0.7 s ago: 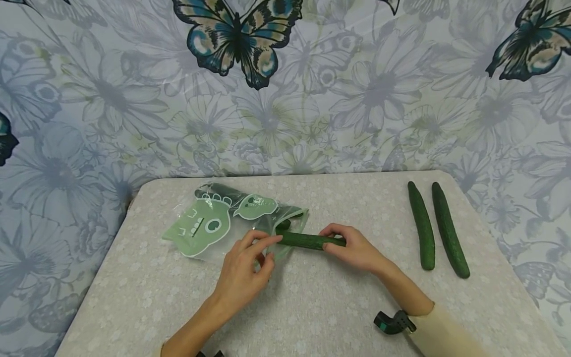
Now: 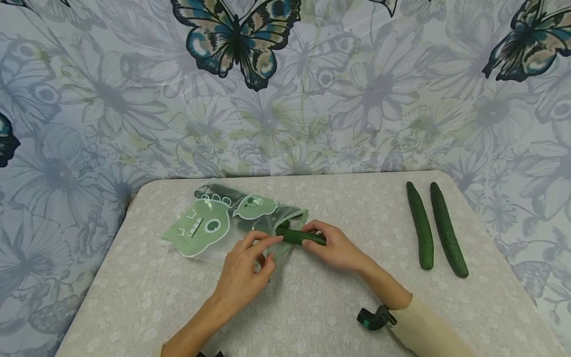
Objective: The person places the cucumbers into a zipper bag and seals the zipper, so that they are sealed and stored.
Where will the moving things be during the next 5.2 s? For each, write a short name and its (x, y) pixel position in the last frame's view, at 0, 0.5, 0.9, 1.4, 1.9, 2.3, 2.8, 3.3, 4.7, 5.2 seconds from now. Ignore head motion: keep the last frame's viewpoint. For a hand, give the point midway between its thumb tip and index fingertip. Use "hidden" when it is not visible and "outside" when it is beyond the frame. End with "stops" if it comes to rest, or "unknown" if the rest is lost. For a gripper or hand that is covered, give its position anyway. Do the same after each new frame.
green cucumber: (277, 233) (263, 226) (256, 225) (268, 230) (265, 227) (259, 222) (248, 220) (245, 221) stops
right hand: (293, 238) (279, 231) (272, 233) (286, 238) (285, 237) (278, 230) (268, 228) (272, 232) (311, 234) (373, 228)

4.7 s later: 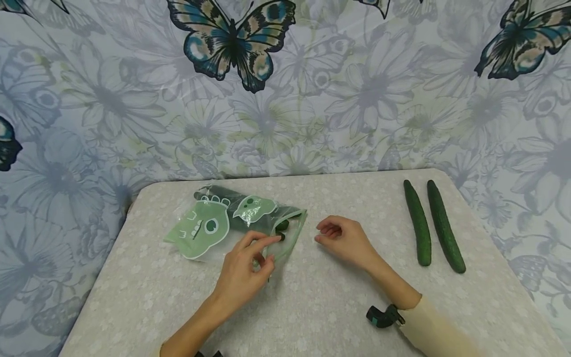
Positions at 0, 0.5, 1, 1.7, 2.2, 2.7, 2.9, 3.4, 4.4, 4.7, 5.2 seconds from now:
green cucumber: (418, 221) (418, 221) (418, 221) (423, 218) (427, 212) (421, 211) (416, 213) (397, 222) (367, 235) (361, 239) (349, 244)
right hand: (310, 233) (371, 226) (415, 233) (424, 232) (437, 228) (433, 226) (428, 226) (411, 232) (382, 242) (376, 244) (364, 247)

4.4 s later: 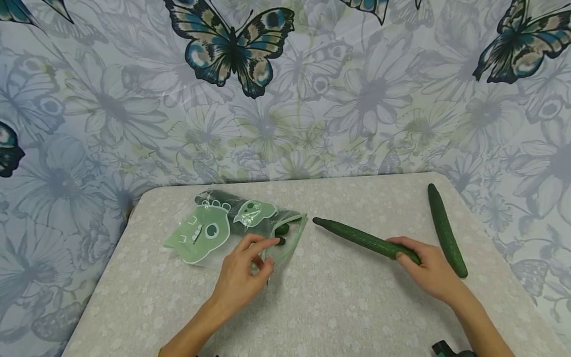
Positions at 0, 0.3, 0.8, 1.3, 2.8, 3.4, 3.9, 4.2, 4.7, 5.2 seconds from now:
green cucumber: (367, 240) (361, 243) (348, 248) (336, 249) (289, 250) (276, 247) (263, 241) (260, 241) (266, 243) (265, 244)
right hand: (383, 246) (377, 249) (364, 251) (353, 252) (304, 251) (291, 248) (278, 244) (275, 245) (285, 248) (286, 249)

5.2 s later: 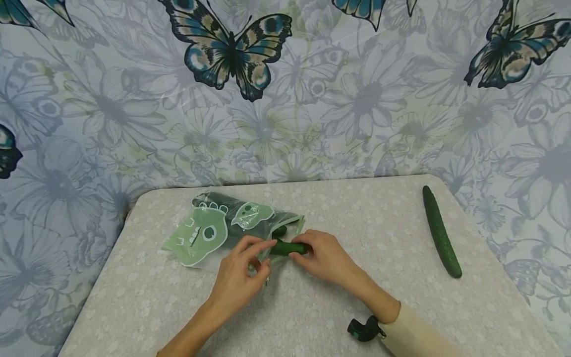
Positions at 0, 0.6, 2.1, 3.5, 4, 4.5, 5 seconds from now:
green cucumber: (262, 245) (250, 236) (236, 239) stops
green cucumber: (439, 232) (439, 232) (439, 232) (439, 232) (440, 232) (442, 230) (451, 223)
right hand: (284, 250) (272, 242) (273, 242) (432, 238) (437, 248) (443, 246) (456, 239)

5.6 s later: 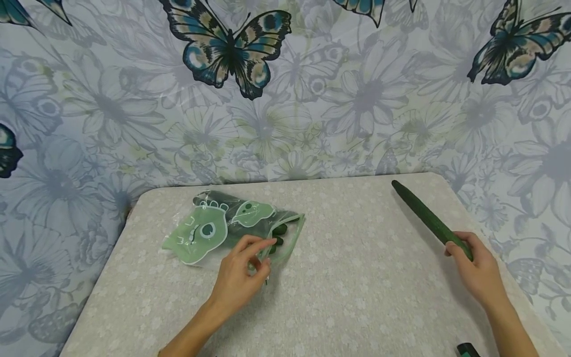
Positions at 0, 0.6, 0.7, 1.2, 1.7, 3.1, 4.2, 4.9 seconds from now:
green cucumber: (433, 221) (397, 234) (393, 236) (375, 243) (356, 247) (291, 236) (266, 230) (249, 227)
right hand: (440, 239) (413, 248) (410, 250) (393, 255) (376, 256) (307, 243) (286, 234) (282, 234)

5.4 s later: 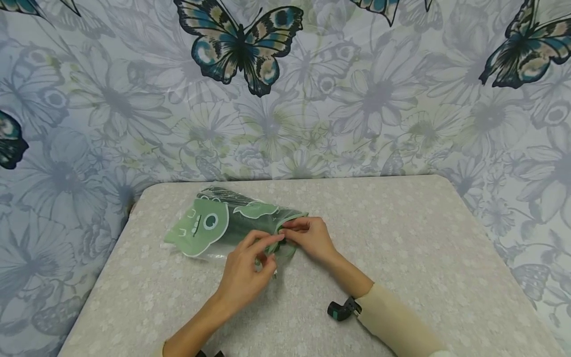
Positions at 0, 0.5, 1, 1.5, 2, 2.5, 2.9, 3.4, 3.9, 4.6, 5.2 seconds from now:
left hand: (270, 247) (273, 249) (273, 261) (271, 284) (250, 303) (254, 297) (255, 292) (258, 288) (253, 285) (250, 280) (245, 275)
right hand: (275, 229) (278, 230) (295, 240) (304, 250) (287, 280) (264, 294) (263, 286) (265, 280) (274, 262) (284, 244) (293, 229)

